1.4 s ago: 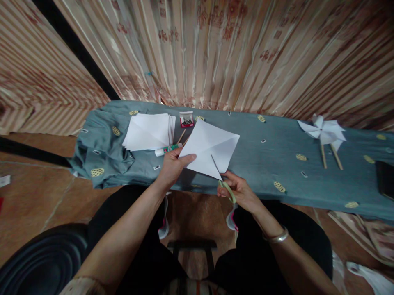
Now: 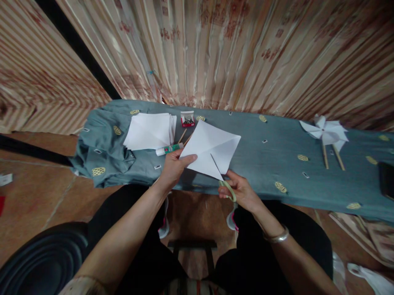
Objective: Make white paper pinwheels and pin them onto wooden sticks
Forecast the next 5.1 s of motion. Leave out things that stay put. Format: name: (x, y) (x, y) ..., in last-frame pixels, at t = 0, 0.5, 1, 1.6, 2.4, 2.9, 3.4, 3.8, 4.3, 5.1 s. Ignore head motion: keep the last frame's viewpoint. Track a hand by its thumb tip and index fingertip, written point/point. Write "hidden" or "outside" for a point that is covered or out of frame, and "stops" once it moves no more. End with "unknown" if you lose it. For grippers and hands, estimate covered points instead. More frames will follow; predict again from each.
white paper square with diagonal creases: (210, 148) (203, 142) (217, 174) (216, 150) (189, 137) (194, 140) (195, 140) (194, 141) (193, 140) (198, 145)
green-handled scissors: (224, 181) (228, 182) (246, 165) (239, 159) (216, 187) (216, 183) stops
left hand: (199, 157)/(196, 152) (192, 151)/(189, 148) (207, 172)/(205, 160) (223, 176)/(219, 163) (187, 143)/(181, 137) (191, 146)/(187, 141) (192, 147)/(188, 143) (191, 148)/(188, 145) (191, 148)/(187, 143) (193, 153)/(190, 148)
right hand: (215, 192)/(214, 176) (227, 198)/(219, 178) (234, 177)/(237, 161) (225, 163)/(232, 154) (213, 199)/(206, 193) (214, 191)/(205, 189) (214, 190)/(206, 189) (213, 192)/(207, 189) (210, 194)/(207, 190) (210, 194)/(207, 190)

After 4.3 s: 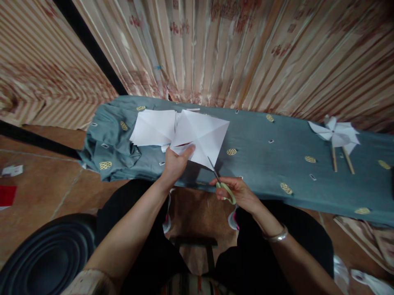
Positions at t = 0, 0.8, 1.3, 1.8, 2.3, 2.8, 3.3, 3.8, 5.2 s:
white paper square with diagonal creases: (199, 137) (204, 142) (206, 144) (206, 144) (208, 146) (209, 148) (210, 150) (201, 143) (204, 141)
green-handled scissors: (220, 181) (220, 181) (220, 181) (221, 180) (222, 181) (222, 181) (223, 181) (230, 184) (238, 163)
left hand: (197, 145)/(192, 140) (199, 150)/(195, 145) (200, 152)/(196, 148) (202, 155)/(197, 149) (203, 156)/(197, 152) (205, 157)/(198, 154) (205, 159)/(199, 154) (198, 151)/(192, 145) (207, 152)/(200, 141)
right hand: (215, 191)/(211, 188) (215, 191)/(211, 187) (215, 191)/(212, 187) (214, 191)/(215, 189) (214, 192)/(215, 188) (213, 191)/(219, 191) (213, 192)/(223, 192) (227, 199)/(224, 194) (231, 163)/(224, 165)

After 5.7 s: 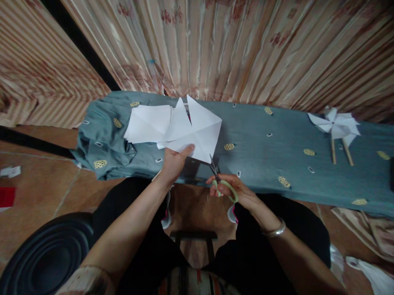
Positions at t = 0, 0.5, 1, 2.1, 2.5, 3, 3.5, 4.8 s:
white paper square with diagonal creases: (194, 131) (196, 133) (197, 134) (196, 134) (199, 138) (201, 140) (202, 141) (203, 144)
left hand: (196, 144)/(191, 145) (198, 146)/(193, 138) (200, 147)/(193, 135) (200, 148)/(191, 135) (201, 151)/(193, 138) (202, 153)/(194, 139) (203, 155)/(195, 141) (204, 157)/(197, 145)
right hand: (216, 186)/(208, 186) (214, 184)/(207, 185) (213, 183)/(208, 184) (210, 185)/(208, 183) (210, 183)/(209, 181) (209, 184)/(208, 180) (210, 183)/(209, 182) (207, 184)/(209, 183)

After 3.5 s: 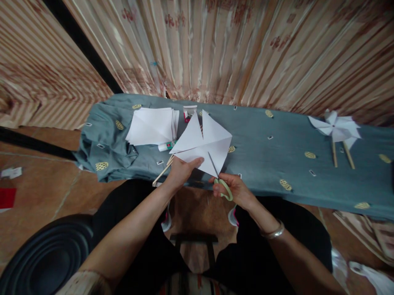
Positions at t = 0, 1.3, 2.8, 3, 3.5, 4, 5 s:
white paper square with diagonal creases: (204, 144) (205, 147) (216, 152) (207, 154) (190, 133) (198, 138) (198, 140)
green-handled scissors: (219, 178) (219, 178) (243, 157) (233, 161) (222, 182) (219, 180) (217, 180)
left hand: (205, 157)/(197, 143) (206, 160)/(198, 147) (200, 154)/(211, 155) (214, 165)/(212, 161) (197, 149)/(193, 142) (201, 154)/(199, 145) (200, 155)/(197, 146)
right hand: (212, 186)/(211, 185) (209, 187)/(211, 186) (228, 159)/(230, 157) (218, 165)/(222, 160) (219, 189)/(211, 185) (213, 188)/(210, 187) (210, 192)/(210, 189)

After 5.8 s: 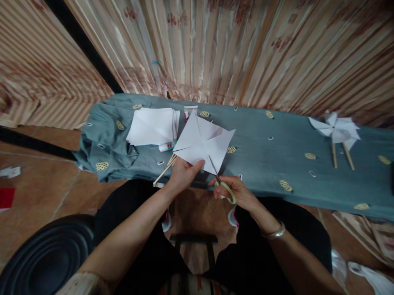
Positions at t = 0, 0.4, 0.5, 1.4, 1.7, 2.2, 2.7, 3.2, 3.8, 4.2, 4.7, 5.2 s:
white paper square with diagonal creases: (203, 143) (202, 144) (203, 144) (205, 148) (206, 149) (205, 149) (202, 147) (216, 153) (211, 155) stops
green-handled scissors: (219, 180) (218, 180) (218, 180) (221, 180) (221, 180) (221, 180) (220, 182) (255, 162) (251, 149) (256, 152) stops
left hand: (205, 160)/(203, 153) (203, 160)/(199, 150) (204, 161)/(200, 151) (208, 165)/(203, 160) (208, 166)/(204, 158) (207, 166)/(203, 155) (206, 163)/(201, 150) (218, 168)/(214, 154) (204, 167)/(194, 142) (206, 183)/(211, 168) (202, 178)/(209, 166) (167, 153)/(169, 143)
right hand: (213, 190)/(211, 189) (211, 191)/(211, 189) (210, 191)/(211, 189) (210, 188)/(208, 187) (211, 188)/(210, 187) (210, 189)/(210, 186) (211, 192)/(211, 189) (251, 166)/(262, 156) (247, 157)/(245, 147) (214, 170)/(214, 154) (217, 165)/(218, 150) (207, 162)/(207, 148)

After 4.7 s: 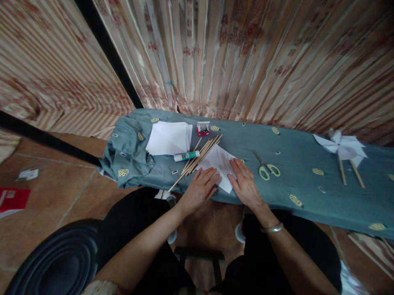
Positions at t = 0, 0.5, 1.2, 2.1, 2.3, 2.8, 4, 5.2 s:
green and white glue stick: (187, 156) (188, 156) (234, 182) (243, 162) (241, 160) (232, 164) (227, 168) (234, 168)
left hand: (215, 187)/(221, 176) (182, 162)/(183, 154) (224, 189)/(227, 183) (217, 181)/(221, 177) (212, 176)/(218, 173) stops
right hand: (229, 176)/(229, 161) (220, 173)/(219, 160) (229, 184)/(224, 179) (240, 164)/(239, 162) (235, 162)/(236, 161) (227, 169)/(227, 160) (223, 173)/(220, 163) (229, 173)/(228, 163)

